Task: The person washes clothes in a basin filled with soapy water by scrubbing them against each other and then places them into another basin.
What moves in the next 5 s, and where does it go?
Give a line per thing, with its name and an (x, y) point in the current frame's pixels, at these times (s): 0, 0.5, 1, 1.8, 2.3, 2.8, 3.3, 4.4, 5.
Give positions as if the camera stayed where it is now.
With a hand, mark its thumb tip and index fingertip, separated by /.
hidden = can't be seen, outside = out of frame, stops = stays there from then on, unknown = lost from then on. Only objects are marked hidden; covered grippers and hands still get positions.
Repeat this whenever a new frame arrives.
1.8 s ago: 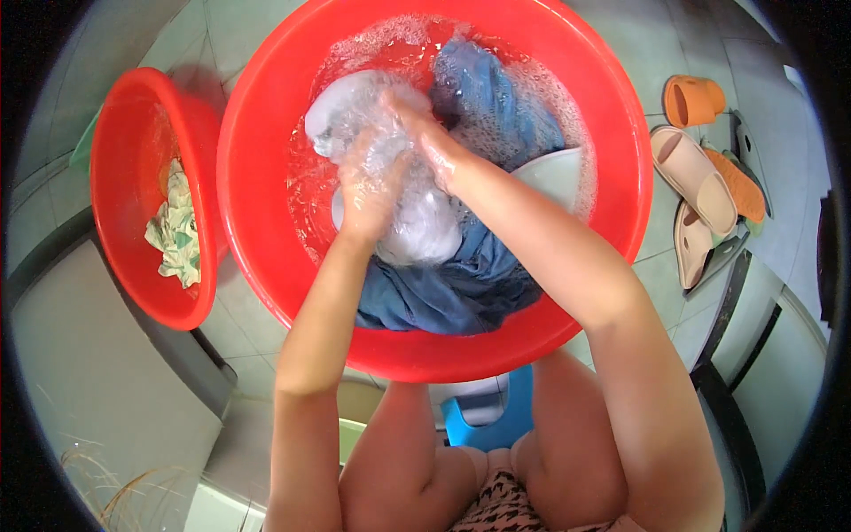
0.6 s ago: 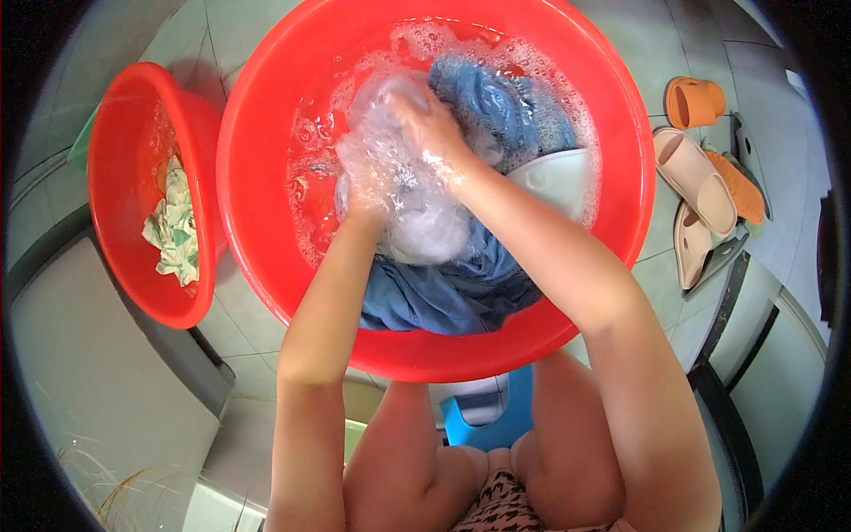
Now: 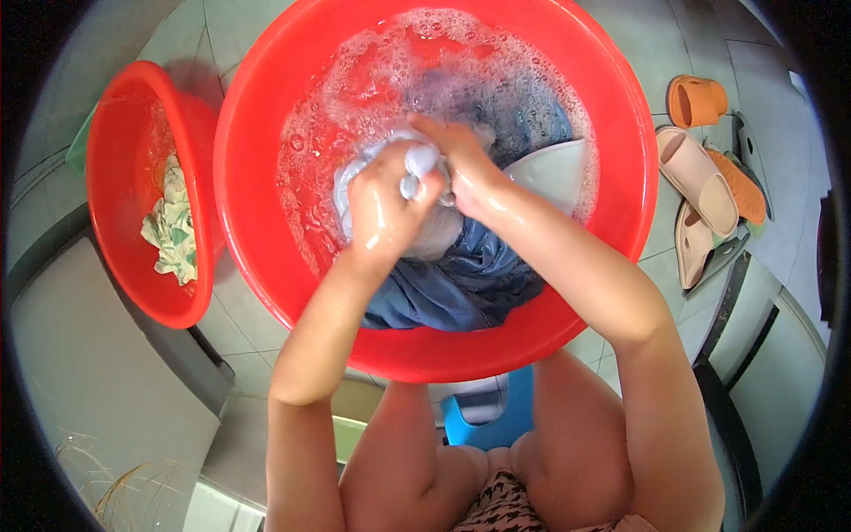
pale lavender-gray garment: (406, 186) (394, 189) (403, 175) (400, 184) (388, 174) (369, 228) (283, 386) (382, 176) (388, 143)
left hand: (434, 172)/(427, 152) (393, 164)/(377, 134) (404, 149)/(381, 118) (391, 190)/(382, 166) (384, 166)/(370, 121) (370, 195)/(345, 156) (113, 424)/(102, 339) (381, 158)/(343, 118) (411, 142)/(399, 140)
right hand: (416, 114)/(404, 137) (419, 162)/(411, 123) (407, 109)/(393, 114) (419, 180)/(418, 125) (434, 167)/(429, 151) (394, 378)/(362, 355) (454, 460)/(380, 409) (407, 155)/(395, 115) (393, 116)/(377, 109)

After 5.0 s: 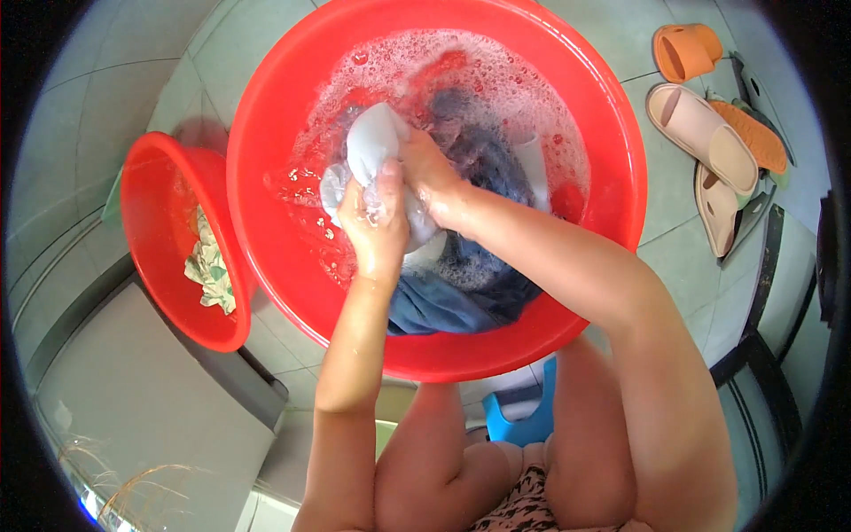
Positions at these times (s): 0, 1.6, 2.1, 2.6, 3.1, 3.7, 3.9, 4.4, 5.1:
pale lavender-gray garment: (376, 166) (364, 181) (381, 182) (387, 173) (378, 185) (406, 168) (407, 162) (356, 190) (408, 156)
left hand: (391, 163)/(385, 161) (322, 147)/(353, 146) (375, 183)/(360, 155) (406, 180)/(383, 160) (382, 163)/(370, 154) (397, 176)/(382, 140) (388, 173)/(377, 143) (303, 247)/(285, 238) (414, 166)/(390, 136)
right hand: (375, 141)/(364, 136) (430, 181)/(406, 117) (432, 145)/(408, 92) (402, 144)/(397, 113) (400, 118)/(389, 127) (443, 159)/(428, 114) (445, 153)/(426, 117) (555, 82)/(530, 60) (415, 137)/(398, 112)

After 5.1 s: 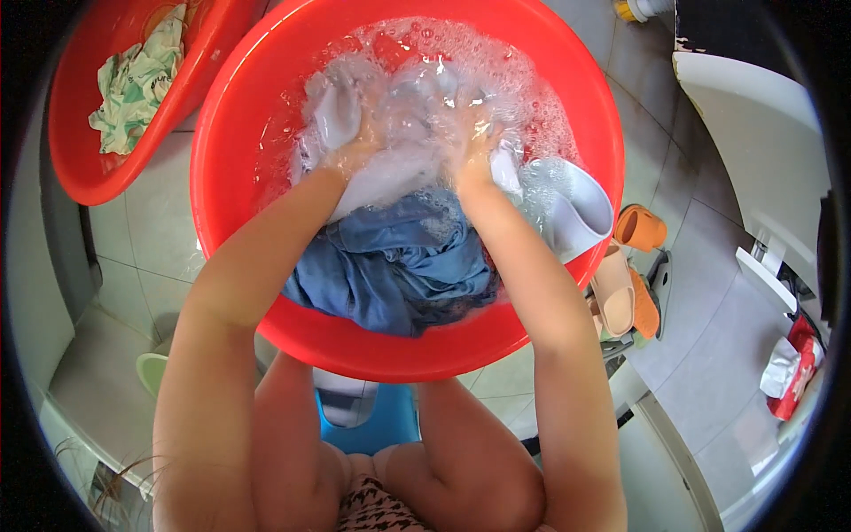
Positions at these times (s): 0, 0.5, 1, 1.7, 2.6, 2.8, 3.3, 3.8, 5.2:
pale lavender-gray garment: (406, 136) (404, 140) (412, 138) (413, 134) (406, 133) (403, 138) (440, 143) (418, 144) (418, 137)
left hand: (400, 146)/(401, 106) (442, 164)/(446, 131) (391, 154)/(403, 113) (383, 148)/(382, 116) (382, 113)/(370, 94) (377, 129)/(372, 107) (463, 152)/(452, 146) (389, 145)/(399, 111) (384, 159)/(407, 118)
right hand: (431, 128)/(438, 98) (453, 93)/(417, 93) (480, 125)/(498, 94) (477, 133)/(478, 122) (428, 122)/(447, 89) (426, 129)/(435, 96) (465, 95)/(441, 93) (423, 144)/(453, 101) (446, 157)/(458, 127)

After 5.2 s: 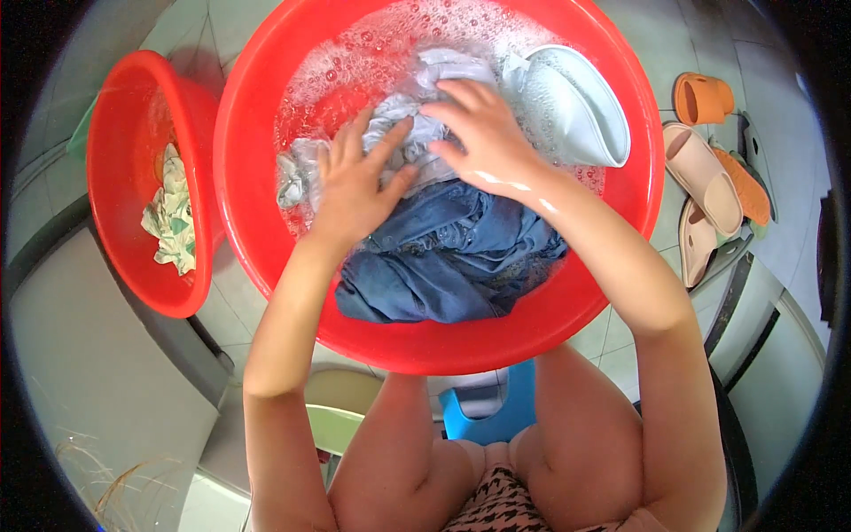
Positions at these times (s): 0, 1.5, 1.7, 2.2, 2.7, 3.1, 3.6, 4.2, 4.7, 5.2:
pale lavender-gray garment: (403, 133) (401, 137) (399, 133) (413, 115) (393, 133) (392, 142) (402, 157) (407, 139) (425, 132) (394, 159)
left hand: (389, 168)/(384, 123) (388, 161)/(380, 127) (377, 143)/(370, 113) (342, 159)/(350, 138) (385, 129)/(380, 98) (371, 144)/(366, 132) (403, 105)/(392, 115) (405, 145)/(377, 125) (418, 159)/(397, 121) (338, 183)/(337, 142)
right hand: (440, 135)/(431, 102) (430, 132)/(432, 99) (434, 126)/(448, 101) (485, 119)/(476, 79) (426, 109)/(421, 81) (429, 127)/(422, 119) (416, 84)/(394, 107) (445, 127)/(445, 111) (455, 123)/(436, 109) (573, 126)/(551, 69)

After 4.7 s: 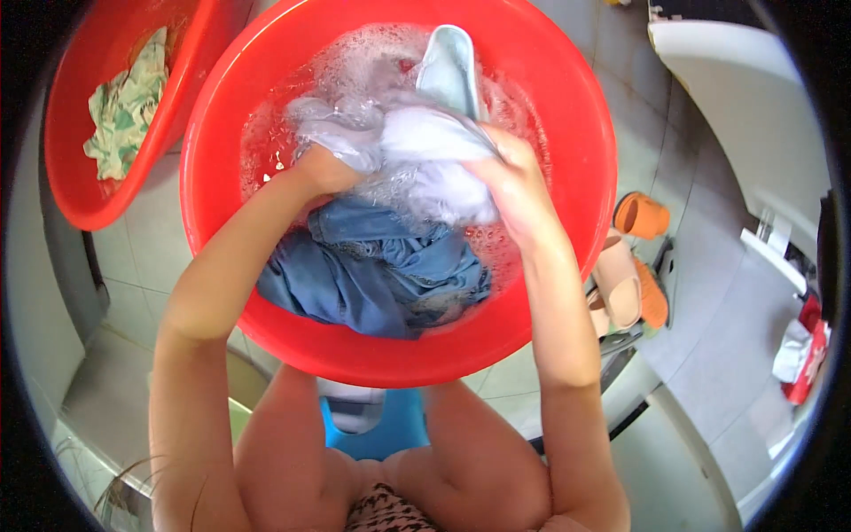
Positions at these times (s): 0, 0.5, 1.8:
pale lavender-gray garment: (412, 149) (401, 165) (497, 233)
left hand: (385, 169)/(381, 125) (346, 162)/(355, 122) (432, 185)/(427, 146)
right hand: (459, 158)/(444, 137) (559, 207)/(560, 156) (593, 250)/(607, 244)

